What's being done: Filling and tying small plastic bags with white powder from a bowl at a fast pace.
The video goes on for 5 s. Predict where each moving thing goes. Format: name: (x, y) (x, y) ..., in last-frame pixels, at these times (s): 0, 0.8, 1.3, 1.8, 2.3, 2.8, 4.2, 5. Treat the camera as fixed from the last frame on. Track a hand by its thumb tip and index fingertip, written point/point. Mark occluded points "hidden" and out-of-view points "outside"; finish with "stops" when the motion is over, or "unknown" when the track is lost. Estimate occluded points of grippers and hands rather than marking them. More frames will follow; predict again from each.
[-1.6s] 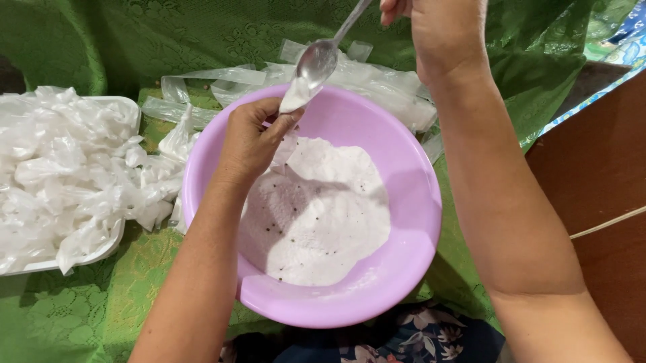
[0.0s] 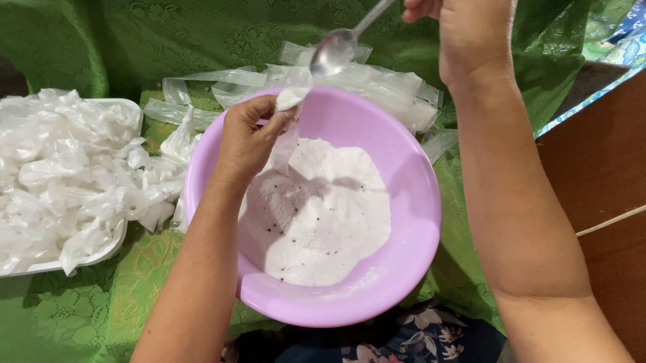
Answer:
metal spoon: (355, 33) (340, 197) stops
narrow clear plastic bag: (288, 119) (287, 122) (306, 107) (320, 109) (341, 102) (353, 76) (305, 109) (311, 128)
left hand: (294, 110)/(300, 106) (295, 107)/(298, 112) (310, 134)/(298, 109) (312, 148)/(293, 116) (320, 145)/(302, 93) (345, 93)/(346, 115) (286, 114)/(281, 111) (315, 118)/(316, 113)
right hand: outside (296, 82)/(305, 87) (332, 55)/(334, 61) (355, 56)/(359, 60) (370, 62)/(372, 67) (390, 19)/(400, 29) (355, 89)/(350, 105) (325, 107)/(327, 104)

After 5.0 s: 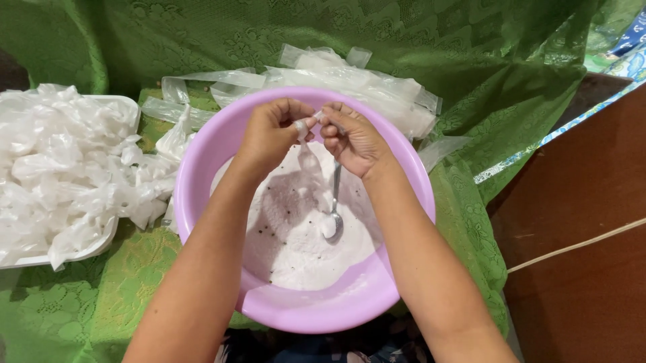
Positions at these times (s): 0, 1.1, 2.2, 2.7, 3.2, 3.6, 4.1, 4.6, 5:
narrow clear plastic bag: hidden hidden hidden hidden (388, 55) (418, 45) (311, 108) (272, 128) (271, 155)
left hand: (313, 120)/(315, 114) (306, 120)/(305, 131) (215, 109)/(185, 97) (289, 134)/(284, 116) (316, 138)/(309, 130) (328, 126)/(326, 141) (312, 136)/(311, 134) (285, 98)/(275, 95) (300, 121)/(280, 115)
right hand: (324, 109)/(325, 106) (304, 131)/(309, 131) (314, 145)/(313, 149) (401, 100)/(399, 86) (408, 38)/(427, 48) (428, 11)/(434, 27) (297, 203)/(298, 204) (338, 165)/(331, 161) (332, 161)/(343, 155)

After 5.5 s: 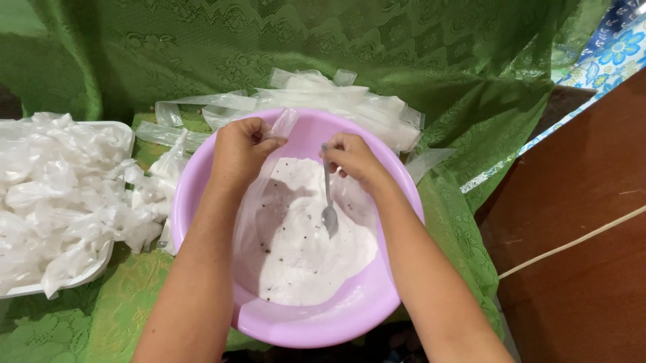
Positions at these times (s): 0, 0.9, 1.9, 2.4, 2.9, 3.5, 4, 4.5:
metal spoon: (327, 192) (352, 140) (351, 76) (325, 164) (341, 82) (338, 80) (325, 159) (339, 110)
narrow clear plastic bag: (257, 182) (267, 192) (267, 188) (263, 191) (263, 192) (264, 187) (260, 174) (270, 199)
left hand: (278, 147)/(272, 141) (288, 163)/(282, 152) (291, 145)/(263, 149) (273, 159)/(272, 152) (281, 154)/(264, 156) (281, 141)/(269, 145) (269, 135)/(266, 130) (274, 167)/(273, 159)
right hand: (323, 158)/(323, 155) (389, 109)/(379, 108) (397, 26)/(378, 35) (349, 126)/(341, 129) (385, 46)/(372, 45) (399, 43)/(379, 50) (350, 119)/(339, 122) (399, 90)/(385, 91)

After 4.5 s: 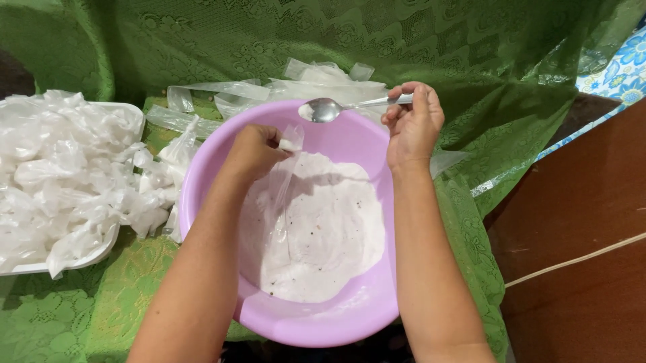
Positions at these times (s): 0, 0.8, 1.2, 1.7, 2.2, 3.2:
metal spoon: (359, 105) (326, 175) (322, 164) (324, 163) (374, 100) (339, 164)
narrow clear plastic bag: (281, 192) (287, 185) (292, 178) (283, 183) stops
left hand: (287, 159)/(286, 151) (300, 149)/(299, 138) (307, 153)/(308, 138) (290, 152)/(286, 143) (293, 156)/(289, 144) (295, 151)/(294, 137)
right hand: (423, 87)/(408, 88) (313, 128)/(306, 127) (316, 120)/(314, 129) (349, 120)/(338, 128) (434, 67)/(417, 69) (362, 123)/(351, 130)

